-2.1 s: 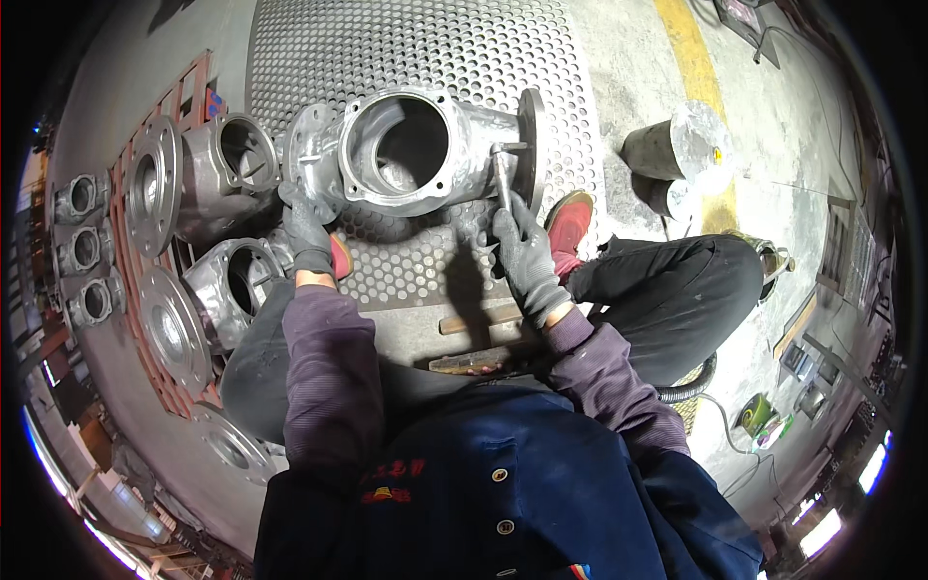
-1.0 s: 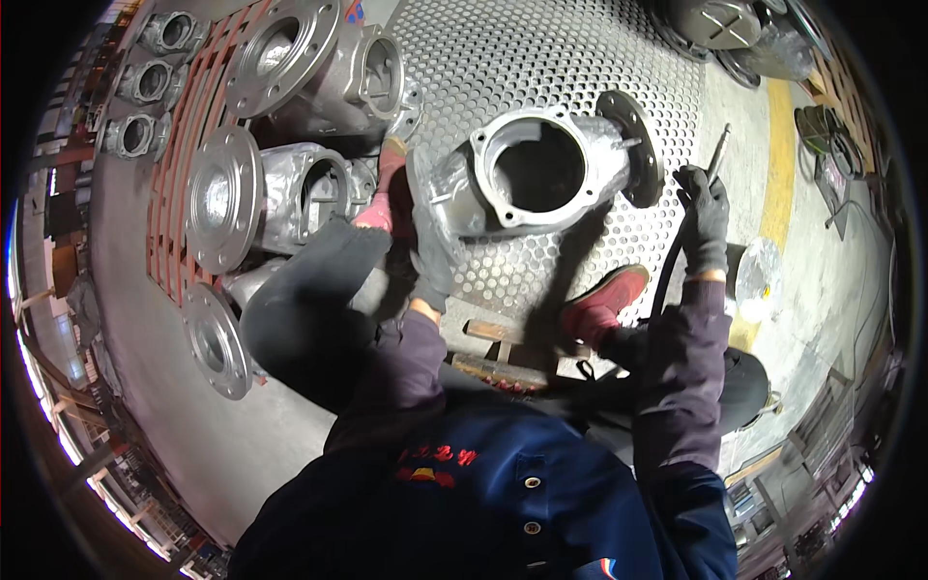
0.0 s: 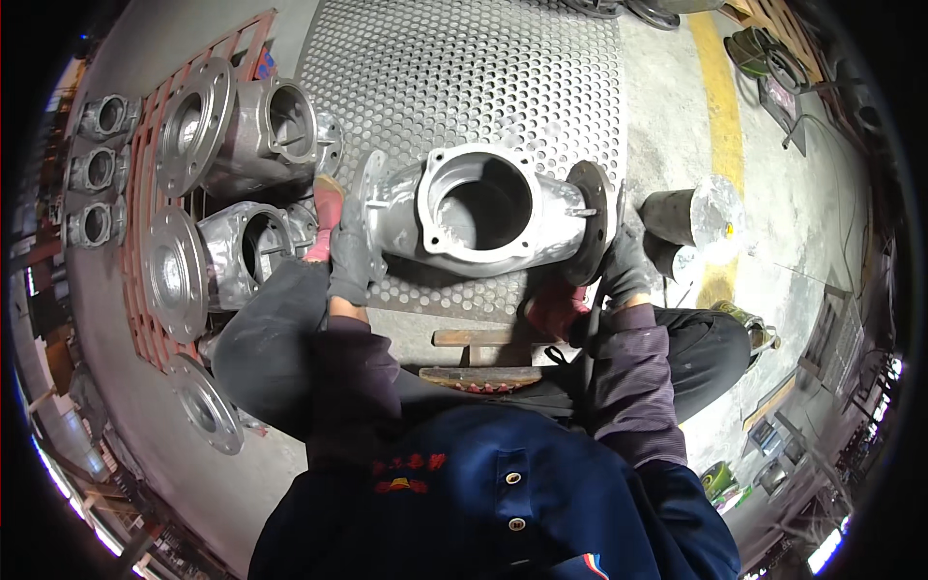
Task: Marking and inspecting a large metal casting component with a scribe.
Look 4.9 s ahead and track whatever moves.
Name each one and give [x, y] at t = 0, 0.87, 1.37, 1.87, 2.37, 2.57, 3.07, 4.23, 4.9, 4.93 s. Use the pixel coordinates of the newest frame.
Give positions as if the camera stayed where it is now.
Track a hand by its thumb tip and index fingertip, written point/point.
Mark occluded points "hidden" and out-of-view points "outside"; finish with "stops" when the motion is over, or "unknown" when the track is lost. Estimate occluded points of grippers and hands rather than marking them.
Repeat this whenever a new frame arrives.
large flanged metal valve casting: [481, 212] [451, 183] [483, 177] [485, 174] [478, 172] [478, 176] [486, 157] [495, 145] [480, 144] [476, 145]
slim metal pen tool with black hose: [621, 209] [624, 175] [631, 163] [609, 192] [532, 189] [543, 191] [590, 228] [447, 157] [537, 140] [538, 135]
left hand: [349, 205]/[362, 197] [344, 152]/[360, 144] [375, 113]/[409, 119] [370, 120]/[394, 117] [364, 138]/[371, 124] [362, 138]/[371, 125] [381, 91]/[405, 98] [392, 107]/[410, 118] [426, 92]/[446, 103] [426, 92]/[446, 103]
right hand: [600, 242]/[599, 230] [599, 185]/[598, 201] [607, 172]/[612, 187] [604, 221]/[594, 223] [526, 219]/[527, 205] [544, 214]/[548, 191] [589, 255]/[587, 242] [441, 195]/[449, 173] [535, 173]/[540, 151] [548, 168]/[551, 147]

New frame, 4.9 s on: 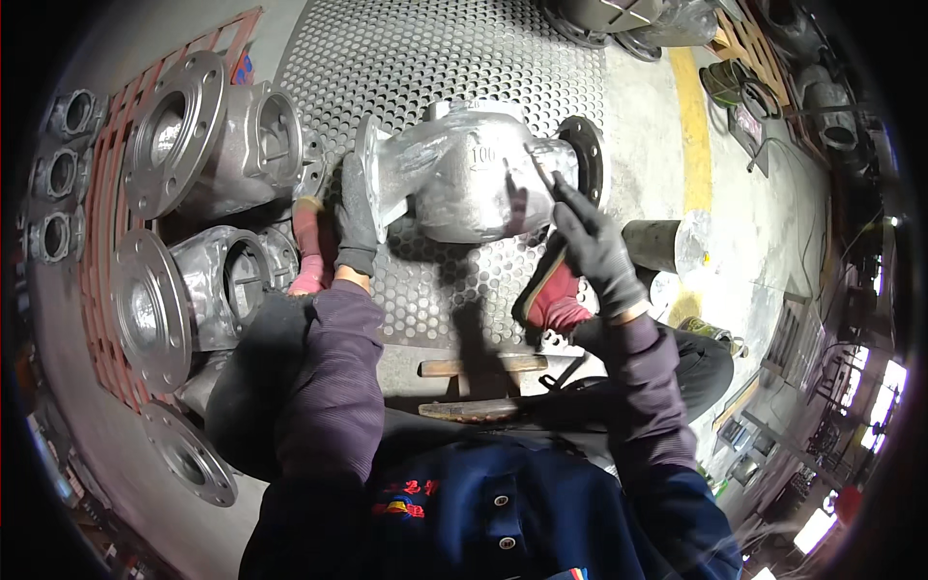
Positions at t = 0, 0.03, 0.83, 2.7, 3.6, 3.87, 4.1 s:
large flanged metal valve casting: [473, 171] [469, 171] [477, 169] [463, 245] [439, 274] [440, 290] [447, 291]
slim metal pen tool with black hose: [545, 175] [546, 170] [478, 177] [591, 175] [515, 138] [368, 249] [360, 244]
left hand: [423, 113]/[439, 126] [423, 113]/[439, 125] [417, 124]/[436, 134] [339, 263]/[362, 260] [308, 296]/[325, 286] [311, 288]/[325, 278] [316, 285]/[338, 279]
right hand: [544, 210]/[544, 185] [557, 204]/[556, 182] [481, 201]/[481, 182] [581, 209]/[582, 191] [530, 186]/[522, 162] [399, 256]/[393, 250] [383, 254]/[379, 246]

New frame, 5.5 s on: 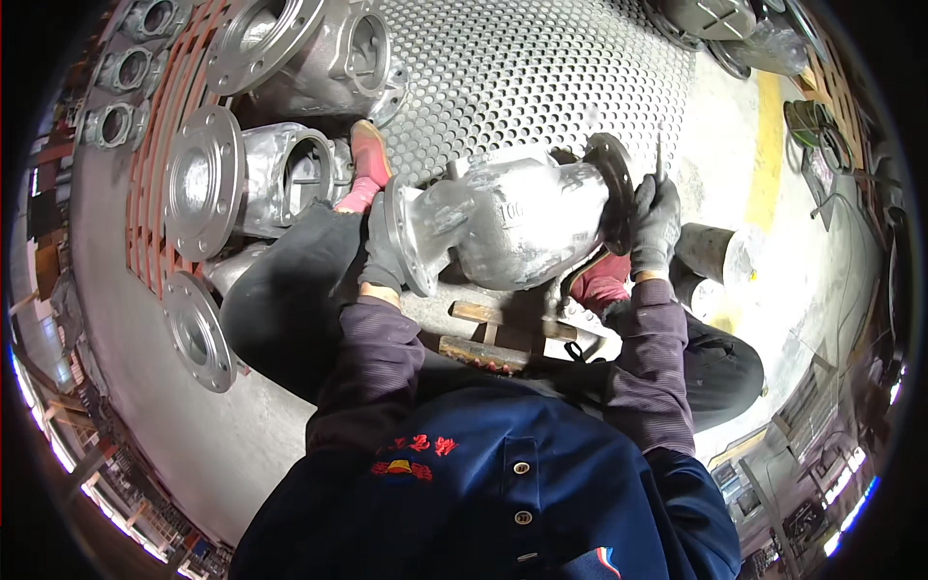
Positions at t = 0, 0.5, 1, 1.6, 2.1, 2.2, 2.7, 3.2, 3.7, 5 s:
large flanged metal valve casting: [510, 217] [530, 222] [626, 227] [646, 239] [662, 227] [666, 224] [703, 193] [682, 168] [695, 128] [689, 120]
slim metal pen tool with black hose: [660, 164] [691, 170] [733, 145] [669, 179] [733, 238] [687, 244] [663, 271] [689, 254] [698, 244] [653, 168]
left hand: [406, 189]/[450, 188] [399, 197]/[421, 195] [608, 241]/[614, 211] [646, 229]/[646, 209] [640, 184]/[629, 170] [653, 178]/[643, 166] [722, 132]/[708, 106] [688, 107]/[688, 62] [669, 135]/[644, 50] [646, 113]/[641, 80]
right hand: [654, 180]/[654, 188] [676, 188]/[674, 185] [727, 183]/[725, 164] [700, 224]/[687, 181] [721, 249]/[724, 232] [683, 260]/[684, 242] [660, 293]/[664, 275] [688, 276]/[687, 260] [695, 272]/[700, 253] [644, 210]/[648, 187]

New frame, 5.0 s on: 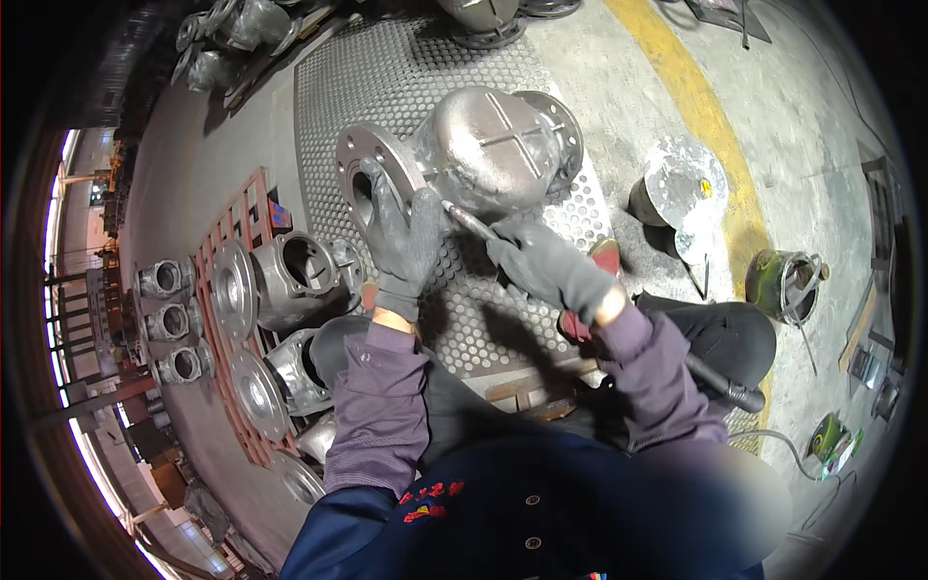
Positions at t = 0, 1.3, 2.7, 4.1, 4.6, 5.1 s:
large flanged metal valve casting: [470, 154] [471, 156] [448, 146] [446, 138] stops
slim metal pen tool with black hose: [471, 223] [458, 222] [442, 212] [429, 168] [432, 166] [424, 163]
left hand: [425, 198]/[410, 174] [418, 177]/[388, 145] [383, 156]/[366, 138] [379, 136]/[367, 135] [366, 142]/[347, 131] [370, 145]/[346, 135]
right hand: [490, 261]/[481, 240] [475, 255]/[472, 223] [450, 252]/[447, 232] [439, 198]/[439, 196] [449, 210]/[448, 197] [434, 211]/[440, 191]

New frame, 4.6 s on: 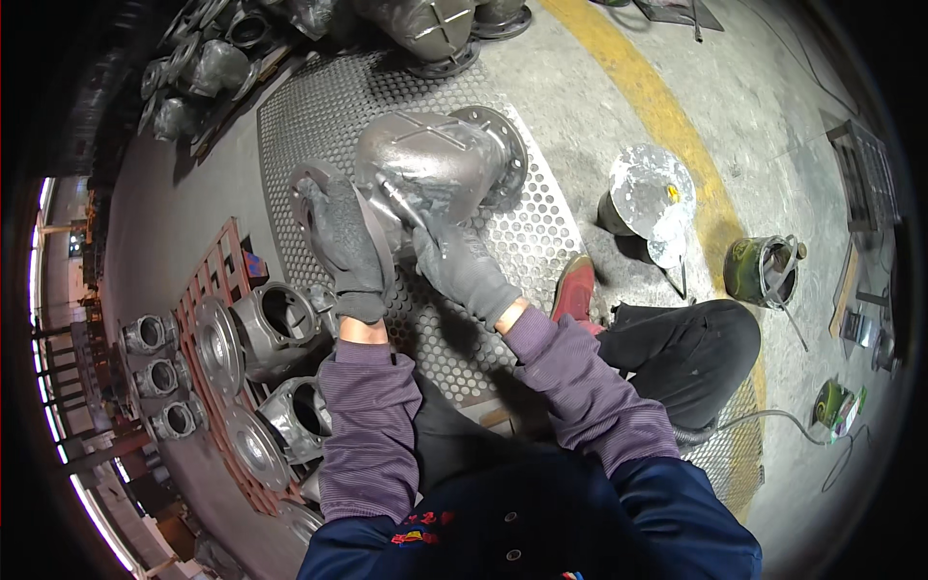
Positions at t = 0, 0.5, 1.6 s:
slim metal pen tool with black hose: [403, 204] [395, 202] [518, 162]
left hand: [336, 187]/[316, 177] [340, 190]/[316, 180] [377, 206]/[335, 164]
right hand: [424, 248]/[422, 234] [410, 250]/[413, 229] [524, 186]/[525, 173]

